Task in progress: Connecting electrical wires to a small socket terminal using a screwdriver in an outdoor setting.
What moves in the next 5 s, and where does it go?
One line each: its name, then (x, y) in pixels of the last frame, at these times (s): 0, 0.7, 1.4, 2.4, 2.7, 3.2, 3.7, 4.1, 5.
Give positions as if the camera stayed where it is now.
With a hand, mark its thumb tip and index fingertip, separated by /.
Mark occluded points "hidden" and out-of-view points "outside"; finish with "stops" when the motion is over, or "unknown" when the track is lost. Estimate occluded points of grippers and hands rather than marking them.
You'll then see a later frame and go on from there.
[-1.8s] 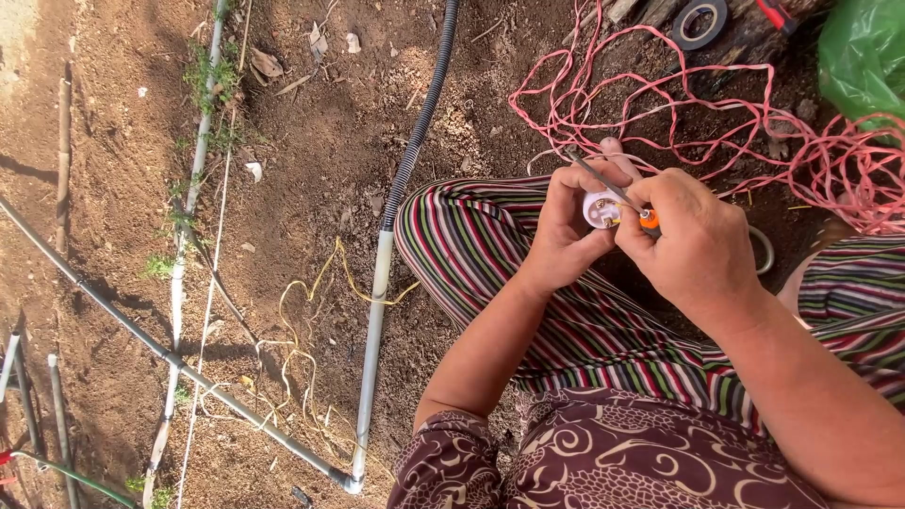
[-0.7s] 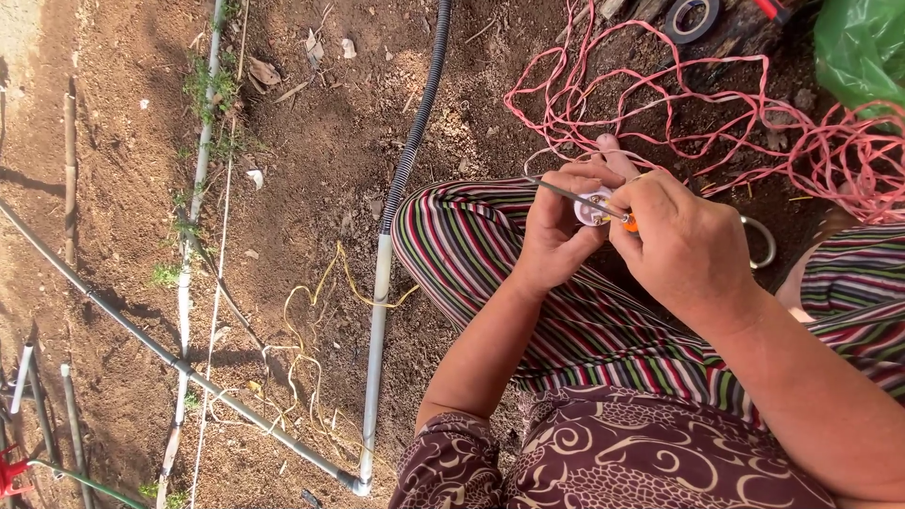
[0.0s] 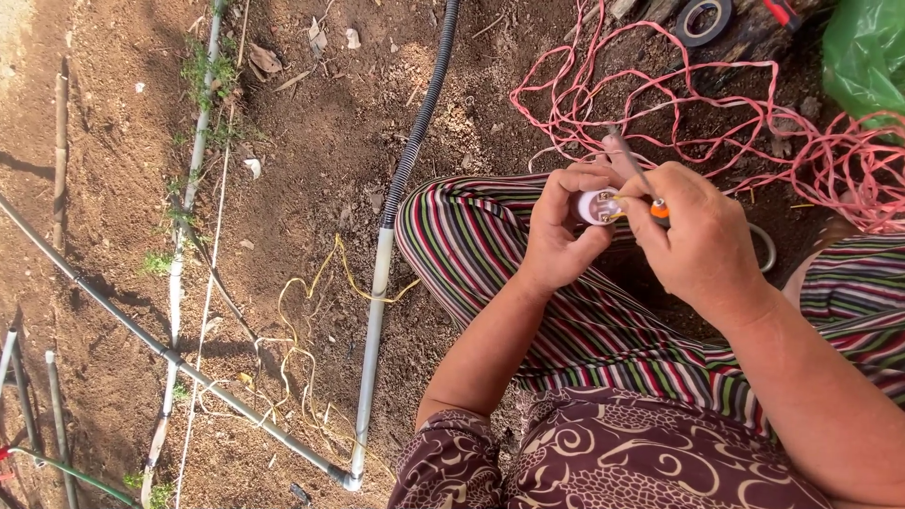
white plastic socket: (598, 206) (597, 202) (614, 195) (612, 208) (610, 211) (613, 210) (614, 210) (611, 210) (605, 211)
orange and black screwdriver: (655, 201) (684, 188) (666, 204) (663, 215) (658, 217) (658, 218) (657, 215) (652, 215) (647, 215)
short yellow wire: (618, 215) (646, 254) (616, 207) (614, 215) (612, 217) (615, 216) (614, 214) (611, 216) (605, 216)
left hand: (604, 232)/(600, 186) (602, 232)/(601, 182) (602, 205)/(603, 194) (590, 216)/(594, 209) (590, 218)/(590, 214) (592, 216)/(595, 213) (597, 218)/(597, 214) (598, 217)/(592, 213) (588, 219)/(589, 213)
right hand: (632, 204)/(640, 198) (645, 208)/(646, 202) (633, 210)/(637, 203) (628, 220)/(637, 207) stops

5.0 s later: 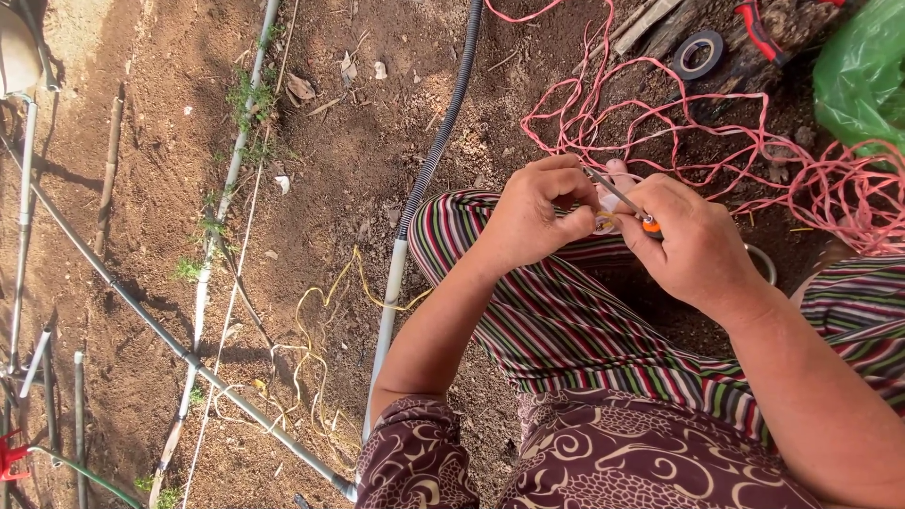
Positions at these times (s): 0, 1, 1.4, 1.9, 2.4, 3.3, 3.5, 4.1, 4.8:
white plastic socket: (605, 212) (605, 212) (609, 211) (609, 214) (609, 215) (619, 197) (624, 192) (632, 192) (622, 207)
orange and black screwdriver: (645, 218) (647, 218) (652, 216) (657, 214) (657, 214) (682, 202) (671, 205) (660, 214) (663, 216)
short yellow wire: (605, 216) (606, 216) (610, 215) (609, 221) (609, 222) (635, 208) (632, 209) (638, 213) (638, 220)
left hand: (589, 218)/(590, 212) (585, 216)/(592, 211) (586, 216)/(597, 203) (583, 205)/(590, 203) (590, 217)/(595, 202) (631, 227)/(619, 175) (627, 223)/(618, 174) (637, 225)/(616, 182) (629, 230)/(617, 189)
right hand: (623, 221)/(630, 208) (626, 221)/(633, 208) (627, 219)/(632, 203) (626, 223)/(637, 213) (626, 223)/(634, 211) (648, 211)/(659, 203) (655, 209)/(664, 195) (664, 214)/(672, 207) (665, 218)/(670, 208)

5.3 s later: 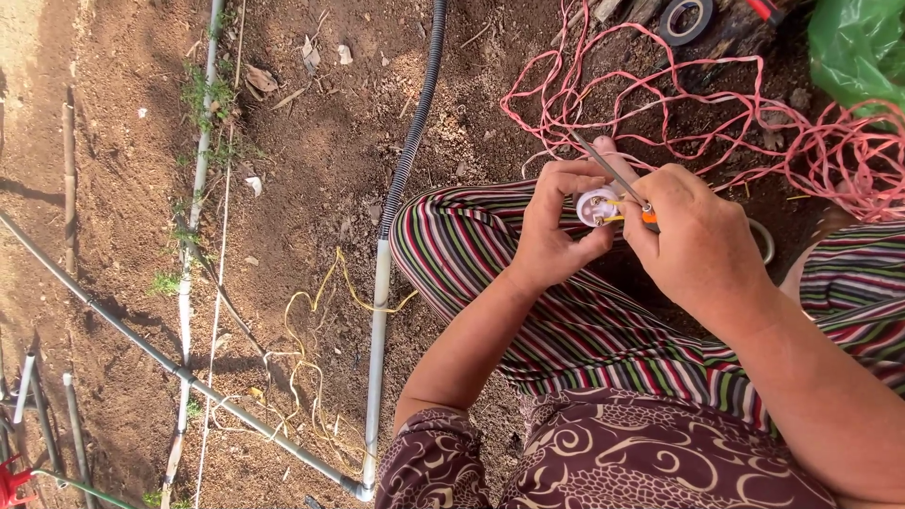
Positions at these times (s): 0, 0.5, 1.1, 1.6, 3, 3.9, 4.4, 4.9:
white plastic socket: (597, 206) (595, 194) (596, 192) (599, 187) (614, 196) (622, 205) stops
orange and black screwdriver: (645, 208) (651, 197) (654, 196) (659, 196) (695, 148) (684, 148) stops
short yellow wire: (614, 218) (633, 274) (619, 269) (624, 267) (618, 244) (627, 247) stops
left hand: (607, 232)/(598, 185) (609, 221)/(603, 176) (596, 214)/(617, 165) (593, 196)/(619, 158) (610, 199)/(635, 175) (622, 198)/(642, 196) stops
right hand: (638, 211)/(646, 196) (630, 205)/(641, 196) (614, 196)/(618, 202) (633, 185)/(640, 187) (649, 171)/(647, 160) (649, 180)/(650, 172) (656, 173)/(656, 165) (652, 180)/(655, 174)

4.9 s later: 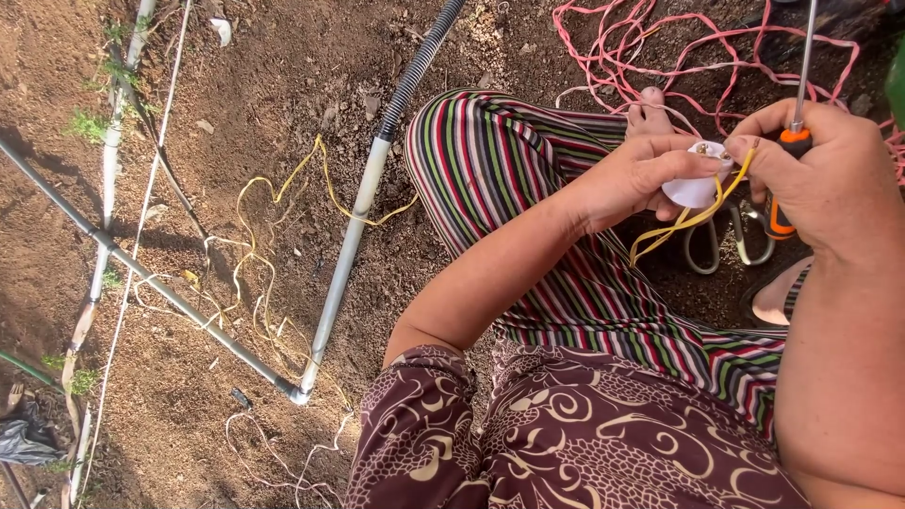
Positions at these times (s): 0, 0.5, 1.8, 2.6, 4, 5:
white plastic socket: (696, 173) (695, 172) (677, 129) (679, 137) (675, 148) (681, 149)
orange and black screwdriver: (797, 124) (797, 124) (754, 154) (763, 153) (743, 159) (745, 161)
short yellow wire: (683, 222) (683, 222) (685, 219) (692, 223) (687, 235) (694, 236)
left hand: (710, 164)/(720, 173) (708, 161)/(719, 171) (687, 162)/(697, 90) (680, 175)/(710, 105) (671, 183)/(709, 124) (676, 188)/(716, 128)
right hand: (739, 151)/(745, 146) (747, 149)/(740, 138) (722, 160)/(731, 139) (725, 162)/(734, 139) (724, 153)/(738, 153) (721, 162)/(737, 159)

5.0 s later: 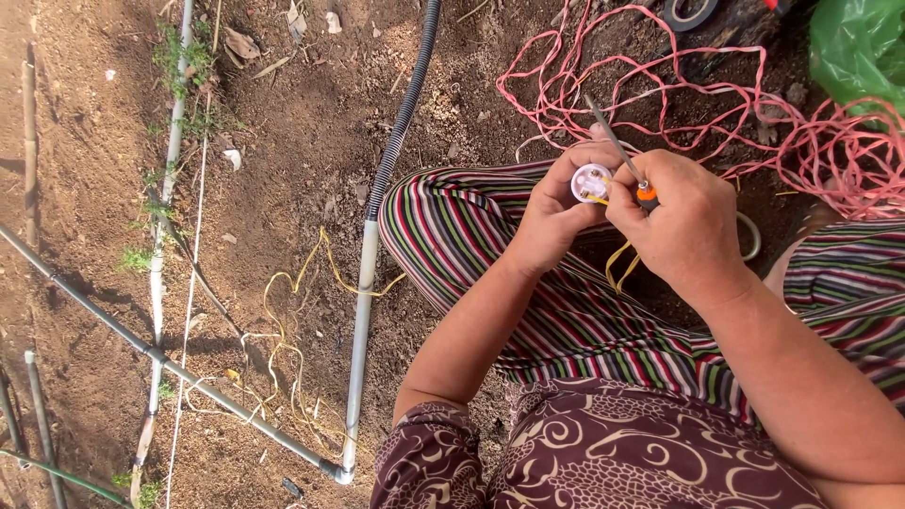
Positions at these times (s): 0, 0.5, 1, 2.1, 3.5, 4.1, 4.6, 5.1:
white plastic socket: (591, 184) (591, 187) (589, 190) (588, 187) (587, 206) (583, 198) (579, 201) (576, 222)
orange and black screwdriver: (642, 185) (639, 184) (636, 187) (643, 193) (634, 194) (618, 200) (618, 196) (621, 209)
short yellow wire: (619, 257) (622, 261) (619, 262) (611, 259) (617, 275) (619, 284) (611, 284) (606, 286)
left hand: (601, 216)/(611, 163) (597, 215)/(613, 164) (606, 209)/(615, 169) (600, 219)/(607, 169) (590, 185)/(580, 182) (577, 186)/(578, 186) (579, 190)/(580, 184) (594, 202)/(590, 208)
right hand: (625, 189)/(633, 185) (630, 185)/(638, 184) (625, 178)/(628, 187) (623, 192)/(631, 189) (601, 188)/(611, 201) (593, 193)/(603, 196) (595, 188)/(601, 188) (591, 196)/(592, 182)

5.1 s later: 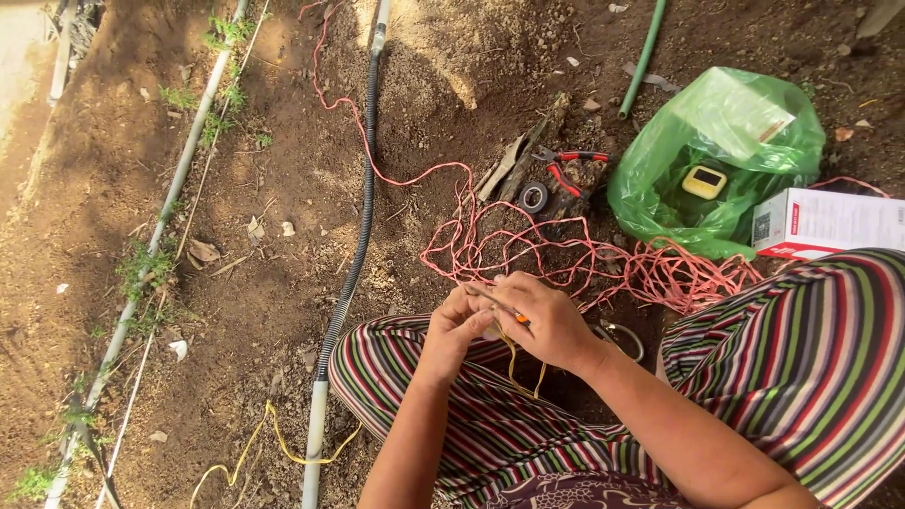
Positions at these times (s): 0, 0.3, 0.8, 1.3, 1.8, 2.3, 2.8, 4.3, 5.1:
orange and black screwdriver: (515, 314) (514, 313) (516, 315) (510, 324) (497, 322) (499, 338) (496, 334) (537, 314) (542, 308)
short yellow wire: (518, 370) (519, 368) (522, 371) (526, 365) (520, 359) (517, 367) (521, 362) (507, 340) (514, 343)
left hand: (500, 314)/(499, 319) (499, 331)/(492, 335) (507, 337)/(504, 334) (510, 337)/(501, 338) (504, 334)/(495, 337) (506, 337)/(496, 342) (504, 335)/(496, 340) (470, 302)/(480, 296) (477, 301)/(482, 302)
right hand: (494, 307)/(493, 298) (505, 317)/(502, 313) (506, 322)/(508, 317) (502, 326)/(513, 322) (497, 312)/(506, 313) (509, 326)/(515, 330) (508, 322)/(512, 325) (512, 331)/(512, 329) (522, 323)/(513, 318)

